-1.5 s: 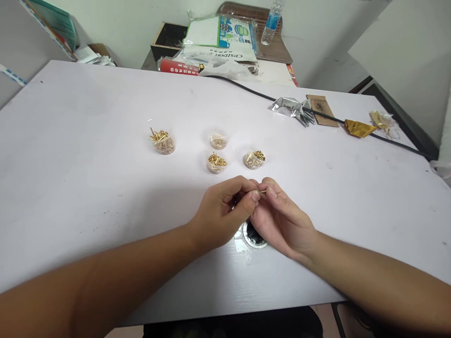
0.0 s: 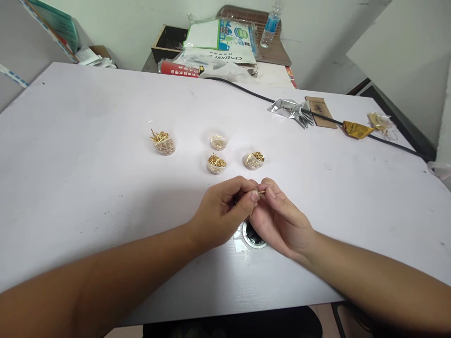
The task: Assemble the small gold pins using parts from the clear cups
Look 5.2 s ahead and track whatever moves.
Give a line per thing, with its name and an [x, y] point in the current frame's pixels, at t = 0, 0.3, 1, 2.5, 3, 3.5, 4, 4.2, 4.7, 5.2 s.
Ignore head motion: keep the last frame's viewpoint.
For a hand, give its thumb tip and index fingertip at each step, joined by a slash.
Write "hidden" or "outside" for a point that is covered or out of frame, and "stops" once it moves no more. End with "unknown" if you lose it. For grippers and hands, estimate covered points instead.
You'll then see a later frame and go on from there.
small gold pin: [261, 192] [261, 193] [260, 191] [259, 191] [257, 191] [256, 193] [256, 193] [255, 192] [260, 193] [269, 206]
left hand: [258, 195]/[257, 205] [259, 195]/[257, 204] [258, 195]/[257, 204] [256, 195]/[256, 203] [254, 193]/[253, 204] [252, 197]/[249, 209] [254, 198]/[252, 207] [254, 198]/[254, 205] [256, 197]/[253, 209] [274, 209]/[261, 222]
right hand: [268, 190]/[269, 196] [267, 191]/[269, 197] [265, 190]/[269, 196] [262, 189]/[263, 192] [261, 194]/[257, 193] [258, 193]/[257, 196] [258, 193]/[257, 194] [259, 192]/[258, 193] [267, 191]/[262, 194] [273, 209]/[273, 223]

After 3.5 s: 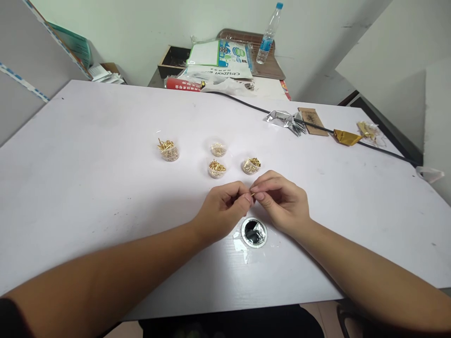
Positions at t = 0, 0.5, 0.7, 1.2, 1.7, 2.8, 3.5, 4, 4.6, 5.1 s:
small gold pin: [253, 194] [253, 194] [253, 193] [256, 194] [265, 205] stops
left hand: [250, 198]/[247, 209] [252, 199]/[250, 207] [252, 198]/[252, 206] [253, 198]/[250, 209] [269, 207]/[258, 220] [271, 208]/[262, 223] [269, 208]/[263, 222] [269, 209]/[266, 223] [268, 209]/[263, 222] [267, 208]/[262, 221]
right hand: [255, 194]/[253, 196] [255, 194]/[254, 195] [255, 193]/[255, 194] [262, 191]/[258, 195] [268, 207]/[268, 221] [271, 208]/[271, 224] [271, 207]/[272, 221] stops

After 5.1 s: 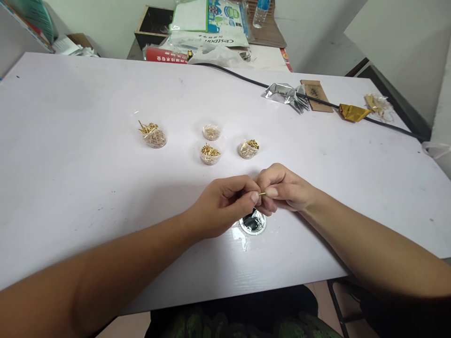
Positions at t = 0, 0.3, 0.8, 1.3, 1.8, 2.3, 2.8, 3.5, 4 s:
small gold pin: [262, 193] [262, 194] [259, 185] [256, 184] hidden hidden hidden hidden hidden
left hand: [265, 196]/[260, 210] [263, 196]/[260, 210] [262, 187]/[255, 203] [257, 184]/[250, 203] [244, 230]/[263, 249] [243, 238]/[251, 258] [252, 123]/[257, 121] [202, 121]/[207, 126] [204, 121]/[207, 126]
right hand: [266, 194]/[270, 207] [265, 194]/[269, 206] [268, 190]/[266, 197] [261, 185]/[260, 182] [251, 174]/[254, 175] [242, 184]/[239, 183] [238, 183]/[231, 183] [237, 182]/[234, 187] [236, 181]/[235, 188]

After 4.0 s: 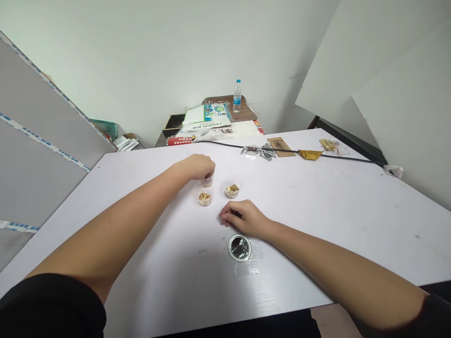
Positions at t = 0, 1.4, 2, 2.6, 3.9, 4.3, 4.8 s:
left hand: [201, 177]/[204, 180] [216, 214]/[219, 218] [218, 218]/[220, 220] [218, 220]/[219, 224] stops

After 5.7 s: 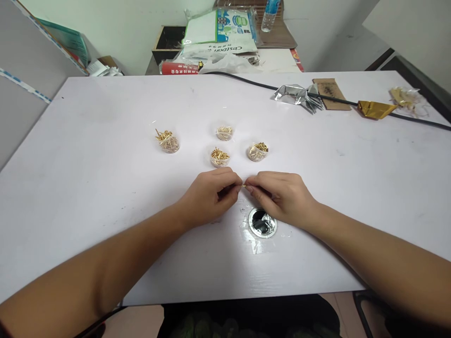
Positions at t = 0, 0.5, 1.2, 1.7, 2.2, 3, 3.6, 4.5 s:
right hand: [253, 187]/[246, 190] [252, 187]/[247, 192] [252, 188]/[248, 195] [247, 188]/[246, 196] [254, 188]/[252, 196] [254, 189]/[259, 199] [254, 188]/[253, 199] [255, 188]/[251, 197]

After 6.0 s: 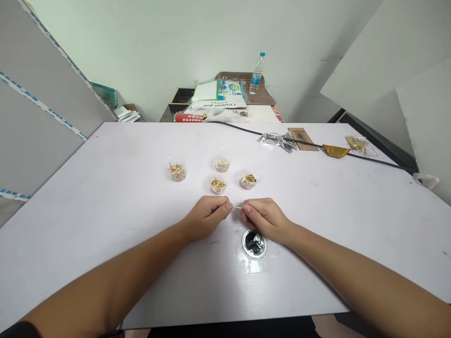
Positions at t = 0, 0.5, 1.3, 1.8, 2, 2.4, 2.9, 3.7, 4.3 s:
small gold pin: [237, 207] [246, 198] [203, 180] hidden hidden hidden hidden hidden hidden
small gold pin sleeve: hidden hidden hidden hidden hidden hidden hidden [251, 164] [249, 199]
left hand: [232, 204]/[220, 220] [222, 228]/[217, 236] [242, 236]/[219, 235] [238, 225]/[220, 232] [240, 229]/[235, 230] [242, 234]/[238, 231] [242, 225]/[242, 219] [214, 179]/[219, 179] [214, 179]/[218, 184]
right hand: [243, 206]/[246, 224] [255, 196]/[251, 216] [208, 184]/[217, 194] [188, 149]/[183, 146] [228, 144]/[221, 144] [256, 173]/[251, 175] [254, 180]/[247, 180] [257, 167]/[252, 170] [252, 193]/[251, 199]

